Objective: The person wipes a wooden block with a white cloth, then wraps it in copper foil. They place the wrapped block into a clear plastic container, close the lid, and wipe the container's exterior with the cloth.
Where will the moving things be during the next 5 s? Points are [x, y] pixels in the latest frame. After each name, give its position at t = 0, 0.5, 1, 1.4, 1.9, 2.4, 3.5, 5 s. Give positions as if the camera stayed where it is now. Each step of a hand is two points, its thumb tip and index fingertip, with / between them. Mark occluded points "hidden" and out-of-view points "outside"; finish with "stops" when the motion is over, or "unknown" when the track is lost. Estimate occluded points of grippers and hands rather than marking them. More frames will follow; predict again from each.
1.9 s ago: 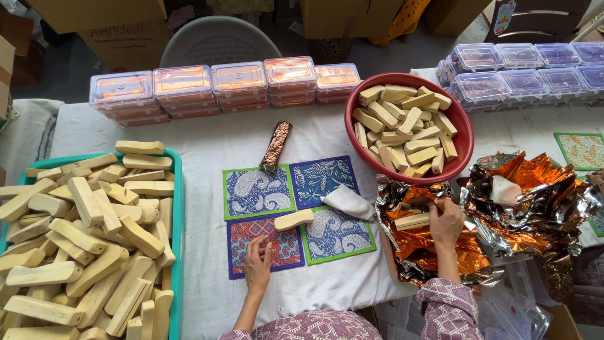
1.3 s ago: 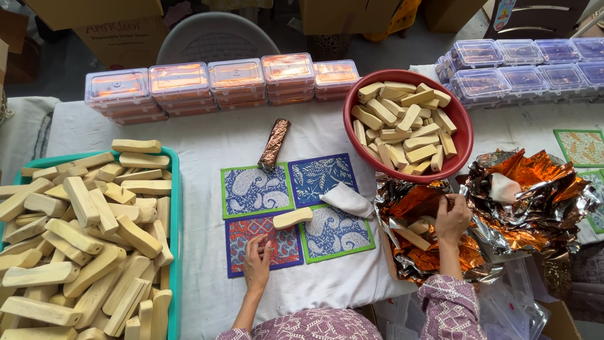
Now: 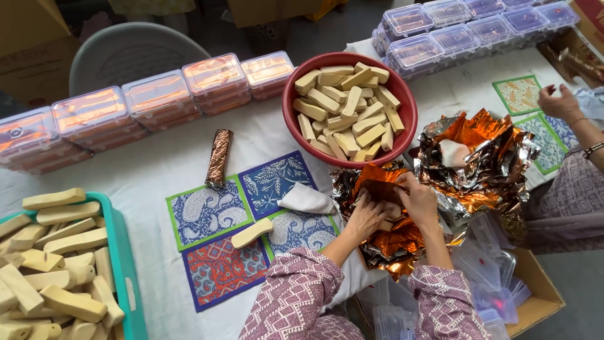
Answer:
pale wooden block: [252, 233] [252, 233] [252, 233] [252, 233] [252, 233] [252, 233] [264, 232] [275, 245]
copper and silver foil sheet: [382, 183] [379, 180] [384, 180] [388, 181] [425, 167] [309, 231] [202, 217] [247, 220]
left hand: [381, 219]/[391, 208] [387, 229]/[391, 203] [391, 224]/[387, 205] [391, 231]/[384, 220] [388, 235]/[375, 208] [272, 229]/[283, 224] [239, 251]/[236, 236] [269, 262]/[264, 239]
right hand: [396, 187]/[401, 180] [394, 187]/[398, 177] [392, 184]/[394, 179] [401, 174]/[404, 167] [448, 145]/[476, 123] [339, 193]/[338, 167] [274, 243]/[269, 224] [289, 222]/[287, 211]

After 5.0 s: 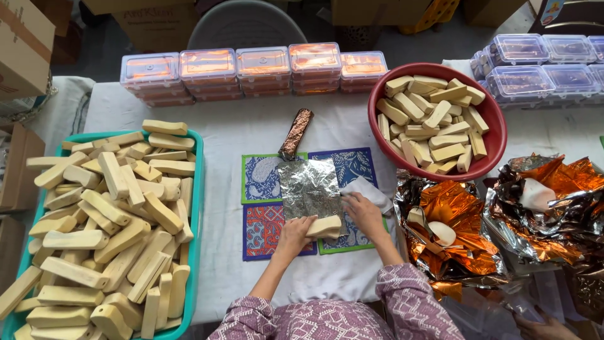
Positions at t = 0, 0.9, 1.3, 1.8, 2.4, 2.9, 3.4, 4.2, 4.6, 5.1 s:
pale wooden block: [324, 226] [315, 217] [317, 218] [314, 219] [314, 219] [317, 220] [316, 216] hidden hidden hidden
white cloth: [367, 193] [374, 182] stops
left hand: [315, 239]/[316, 216] [306, 230]/[304, 210] [301, 232]/[301, 211] [299, 232]/[299, 210] [312, 243]/[310, 237] [312, 233]/[309, 226] [304, 226]/[305, 212] [302, 200]/[301, 201] [311, 215]/[313, 200] [310, 212]/[313, 199]
right hand: [343, 208]/[343, 198] [327, 226]/[318, 207] [330, 228]/[324, 208] [327, 230]/[324, 208] [323, 239]/[317, 211] [327, 231]/[319, 210] [325, 227]/[319, 208] [324, 197]/[325, 196] [323, 199]/[324, 201] [319, 218]/[316, 197]

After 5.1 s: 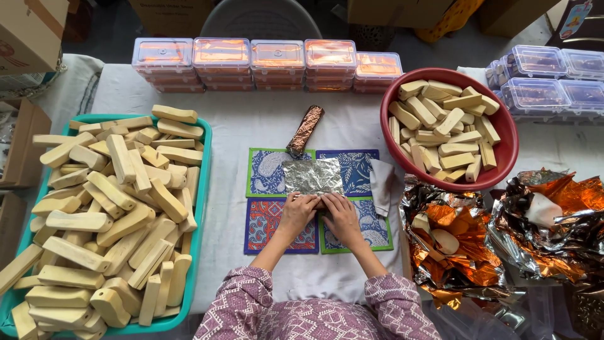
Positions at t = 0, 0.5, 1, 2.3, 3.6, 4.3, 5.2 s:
copper and silver foil sheet: [313, 181] [312, 186] [312, 187] [316, 196] [320, 200] [318, 201] [326, 194]
left hand: [315, 210]/[319, 197] [311, 215]/[314, 194] [317, 213]/[311, 192] [307, 198]/[305, 182] [310, 208]/[320, 199] [315, 200]/[316, 198] [313, 203]/[312, 190]
right hand: [324, 217]/[323, 196] [324, 211]/[319, 191] [323, 210]/[322, 189] [328, 193]/[356, 163] [334, 203]/[331, 196] [331, 202]/[326, 197] [350, 187]/[351, 183]

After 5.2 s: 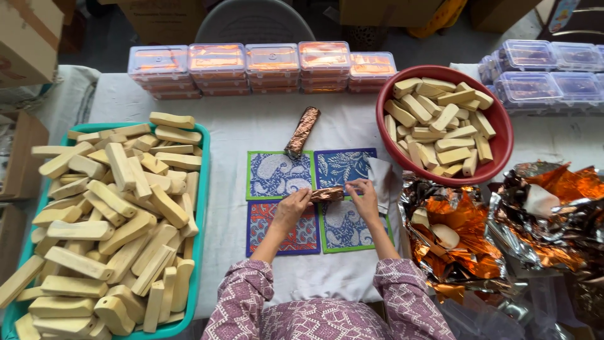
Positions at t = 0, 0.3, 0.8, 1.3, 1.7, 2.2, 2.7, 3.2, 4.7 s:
copper and silver foil sheet: [324, 195] [321, 194] [322, 195] [320, 187] [322, 150] [324, 130] [323, 128] [322, 126] [318, 135]
left hand: [311, 204]/[310, 191] [310, 203]/[310, 189] [308, 203]/[309, 189] [306, 192]/[306, 184] [311, 154]/[308, 154] [318, 138]/[313, 143] [309, 135]/[310, 136] [320, 144]/[312, 133] [319, 244]/[316, 219]
right hand: [347, 186]/[347, 183] [333, 189]/[342, 172] [339, 186]/[344, 175] [344, 201]/[351, 192] [343, 200]/[352, 190] [341, 201]/[350, 190] [341, 201]/[349, 190] [340, 202]/[349, 191] [320, 233]/[322, 218]

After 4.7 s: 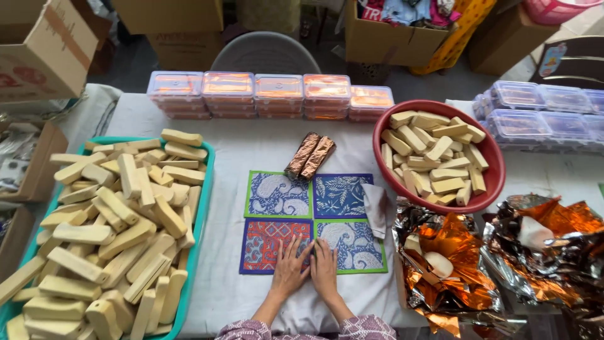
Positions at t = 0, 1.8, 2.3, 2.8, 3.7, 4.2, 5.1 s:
clear plastic container with lid: hidden hidden hidden [397, 331] [311, 234] [312, 235] [308, 239]
left hand: [312, 264]/[311, 239] [316, 265]/[315, 249] [316, 264]/[314, 250] [317, 264]/[316, 250] [267, 252]/[262, 240] [267, 252]/[264, 241] [267, 252]/[265, 244]

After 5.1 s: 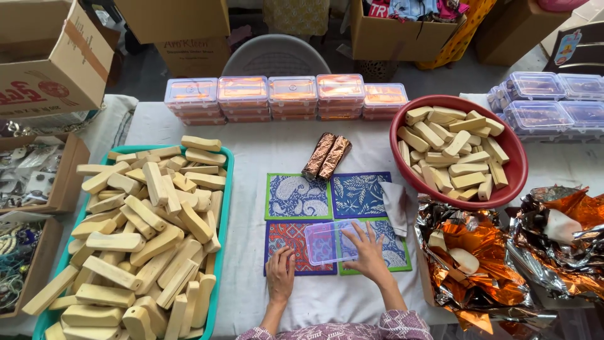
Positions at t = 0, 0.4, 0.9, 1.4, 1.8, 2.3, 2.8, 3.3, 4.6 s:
white cloth: [394, 207] [394, 207] [394, 207] [394, 207] [394, 207] [394, 207] [394, 207] [393, 201] [324, 233]
left hand: [293, 255]/[290, 248] [329, 270]/[330, 249] [320, 263]/[331, 244] [323, 252]/[322, 241] [322, 247]/[319, 241] [303, 202]/[290, 200] [323, 242]/[305, 213] [323, 259]/[303, 230] [320, 256]/[301, 227]
right hand: [342, 268]/[340, 228] [349, 265]/[344, 232] [347, 264]/[347, 231] [345, 244]/[360, 219] [345, 243]/[366, 215] [341, 257]/[344, 252] [342, 254]/[347, 250] [372, 227]/[387, 208] [334, 247]/[329, 233]

